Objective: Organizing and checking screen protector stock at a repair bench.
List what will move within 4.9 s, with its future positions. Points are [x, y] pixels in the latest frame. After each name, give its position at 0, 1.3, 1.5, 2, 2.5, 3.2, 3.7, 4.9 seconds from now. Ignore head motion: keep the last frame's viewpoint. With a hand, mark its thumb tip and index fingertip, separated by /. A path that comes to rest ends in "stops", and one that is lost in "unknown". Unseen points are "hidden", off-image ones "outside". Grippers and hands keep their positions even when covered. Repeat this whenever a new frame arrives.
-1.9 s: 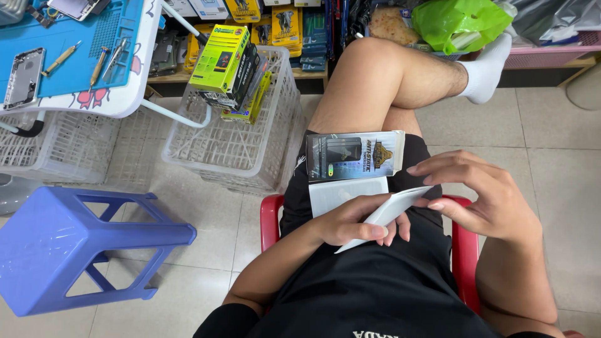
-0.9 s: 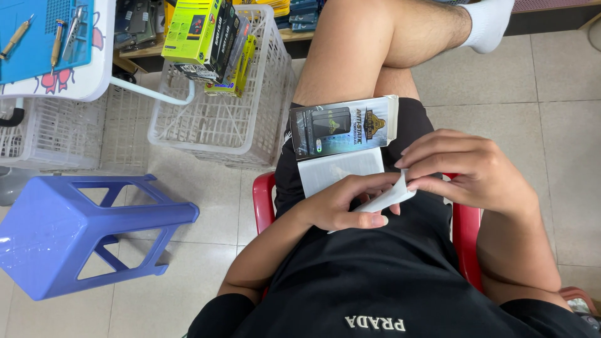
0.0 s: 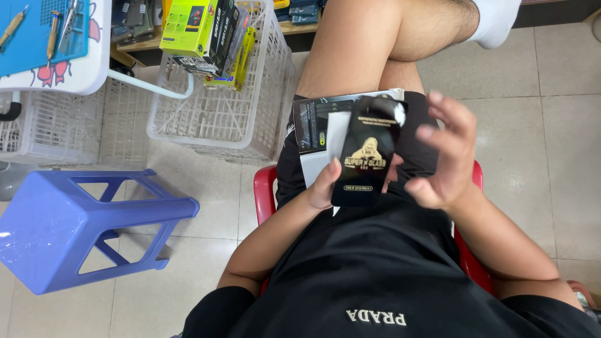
white protector sleeve: [336, 146] [349, 141] [353, 146] [374, 176] [376, 177] [369, 171] [368, 169] [381, 181]
black glass screen protector: [368, 152] [372, 157] [376, 161] [406, 169] [498, 161] [473, 158] [414, 160] [418, 150]
left hand: [335, 168]/[390, 157] [337, 151]/[382, 170] [342, 159]/[391, 186] [376, 200]/[407, 164] [364, 178]/[369, 172] [367, 172]/[364, 162] [370, 171]/[365, 159] [381, 215]/[420, 192]
right hand: [405, 178]/[418, 131] [382, 200]/[358, 152] [398, 181]/[377, 135] [423, 163]/[426, 152] [568, 155]/[564, 144] [515, 159]/[529, 151] [449, 160]/[492, 151] [453, 142]/[478, 124]

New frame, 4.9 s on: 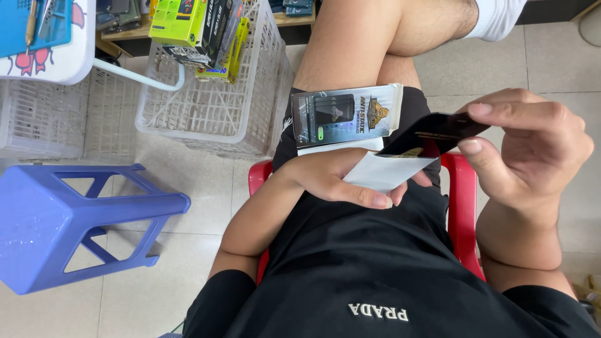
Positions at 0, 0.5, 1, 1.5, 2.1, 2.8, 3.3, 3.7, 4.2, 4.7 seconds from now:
anti-static screen protector box: [347, 115] [347, 115] [347, 115] [346, 108] [348, 124] [349, 131] [359, 121] [367, 102] [362, 105] [357, 115]
white protector sleeve: [385, 173] [372, 162] [428, 130] [428, 148] [459, 186] [433, 181] hidden hidden hidden hidden
black glass screen protector: [424, 141] [382, 137] hidden hidden hidden hidden hidden hidden hidden hidden
white protector sleeve: [340, 147] [340, 147] [340, 147] [340, 147] [340, 147] [340, 147] [340, 147] [348, 162] [364, 158] [359, 164]
left hand: [386, 207]/[424, 184] [388, 180]/[407, 174] [391, 135]/[413, 105] [361, 135]/[392, 80] [366, 150]/[354, 116] [368, 157]/[373, 119] [376, 158]/[398, 82] [382, 131]/[406, 58] [378, 135]/[385, 123] [369, 136]/[387, 117]
right hand: [461, 132]/[490, 113] [406, 151]/[402, 130] [457, 128]/[457, 107] [447, 150]/[454, 140] [465, 188]/[497, 187] [433, 192]/[455, 176] [422, 128]/[424, 102] [377, 164]/[380, 146] [382, 152]/[389, 131] [375, 162]/[380, 139]

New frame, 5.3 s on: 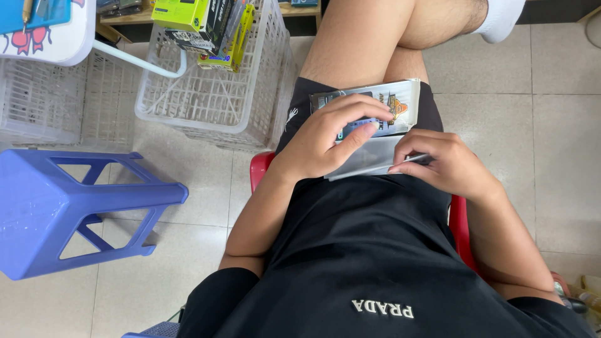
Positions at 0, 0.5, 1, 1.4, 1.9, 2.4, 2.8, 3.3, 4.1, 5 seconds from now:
white protector sleeve: [371, 160] [417, 178] [438, 185] [435, 174] [434, 160] [435, 162] [428, 173] [422, 174] [380, 140] [332, 102]
black glass screen protector: hidden hidden hidden hidden hidden hidden hidden hidden [383, 160] [357, 129]
left hand: [374, 126]/[386, 111] [401, 204]/[436, 157] [398, 207]/[424, 184] [396, 203]/[419, 184] [392, 198]/[417, 176] [393, 201]/[418, 183] [394, 204]/[426, 163] [394, 200]/[423, 170] [351, 166]/[410, 152] [326, 122]/[369, 125]
right hand: [394, 174]/[399, 164] [435, 172]/[450, 154] [454, 153]/[464, 146] [452, 155]/[453, 151] [461, 156]/[454, 141] [456, 140]/[445, 149] [450, 160]/[443, 157] [459, 152]/[455, 147] [425, 122]/[423, 117] [344, 224]/[326, 191]

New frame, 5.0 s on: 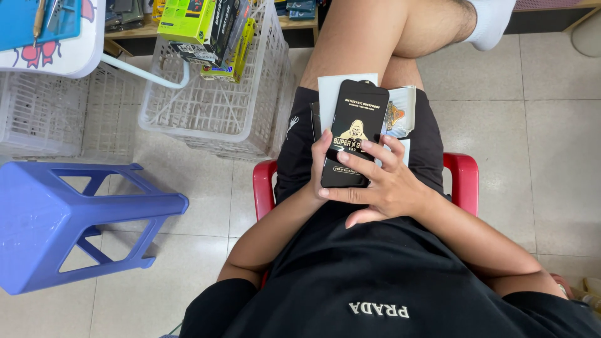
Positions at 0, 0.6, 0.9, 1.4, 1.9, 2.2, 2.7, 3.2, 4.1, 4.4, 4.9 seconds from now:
white protector sleeve: [330, 108] [353, 118] [370, 131] [384, 154] [380, 160] [375, 157] [372, 152] [370, 152] [379, 156] [376, 156] [372, 162]
black glass screen protector: [355, 134] [370, 151] [381, 163] [400, 155] [506, 154] [498, 146] [505, 139] [492, 142] [458, 136] [430, 147] [398, 145]
left hand: [324, 129]/[366, 130] [339, 140]/[378, 145] [358, 154]/[394, 168] [379, 163]/[385, 150] [369, 159]/[373, 151] [368, 158]/[370, 150] [368, 156]/[365, 150] [368, 156]/[364, 150] [373, 159]/[368, 152] stops
right hand: [344, 227]/[326, 195] [390, 186]/[362, 152] [416, 156]/[402, 111] [417, 155]/[420, 129] [572, 148]/[585, 133] [548, 141]/[573, 131] [553, 136]/[573, 131] [540, 139]/[567, 133] [500, 128]/[550, 112] [465, 142]/[498, 132] [412, 155]/[425, 135]

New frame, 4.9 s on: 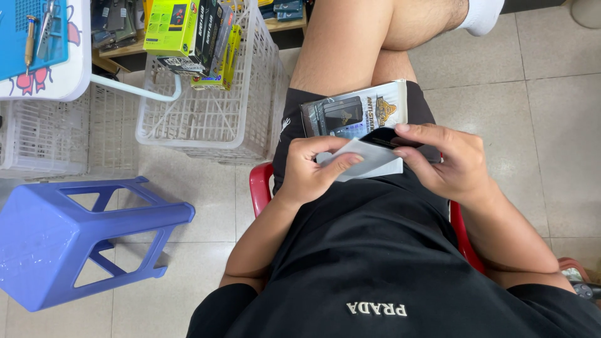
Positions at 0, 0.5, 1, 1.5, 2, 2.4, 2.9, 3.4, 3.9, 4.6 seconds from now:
anti-static screen protector box: [355, 113] [355, 113] [355, 113] [358, 113] [357, 114] [358, 109] [332, 128] [340, 148] [332, 150] [356, 143]
white protector sleeve: [359, 160] [365, 171] [388, 155] [463, 107] [431, 136] [505, 140] [440, 161] [393, 174] hidden hidden
black glass screen protector: [383, 140] [372, 156] [400, 150] hidden hidden hidden hidden hidden hidden hidden
white protector sleeve: [387, 169] [387, 169] [387, 169] [387, 169] [387, 169] [387, 169] [387, 169] [387, 169] [379, 159] [426, 162]
left hand: [356, 156]/[356, 148] [378, 200]/[388, 186] [401, 186]/[417, 159] [388, 156]/[410, 104] [359, 144]/[393, 88] [358, 142]/[360, 74] [350, 149]/[346, 122] [356, 172]/[348, 124] [349, 187]/[321, 109] [376, 154]/[422, 126]
right hand: [398, 149]/[409, 128] [388, 165]/[390, 148] [405, 164]/[414, 146] [498, 99]/[513, 74] [443, 130]/[449, 117] [556, 138]/[563, 128] [458, 165]/[497, 147] [413, 124]/[413, 89] [381, 161]/[378, 142] [465, 136]/[464, 134]

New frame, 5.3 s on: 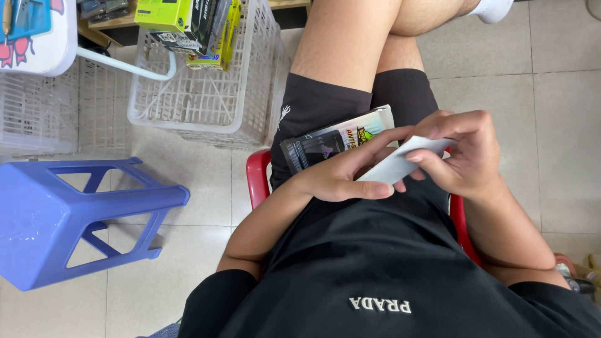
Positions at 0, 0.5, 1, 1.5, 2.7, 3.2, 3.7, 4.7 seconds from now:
white protector sleeve: [402, 161] [400, 172] [398, 178] [394, 175] [317, 116] [325, 114] [368, 152] [374, 154]
black glass screen protector: hidden hidden hidden [464, 154] [353, 127] [359, 133] [394, 151] [491, 131]
left hand: [380, 181]/[416, 135] [394, 200]/[419, 160] [396, 198]/[414, 161] [391, 197]/[409, 163] [319, 123]/[379, 108] [325, 123]/[363, 130] [369, 161]/[390, 174] [361, 148]/[355, 139]
right hand: [412, 153]/[438, 131] [436, 193]/[441, 161] [436, 165]/[424, 159] [525, 138]/[514, 134] [343, 220]/[325, 189] [376, 189]/[341, 141] [413, 135]/[408, 109] [549, 128]/[549, 132]

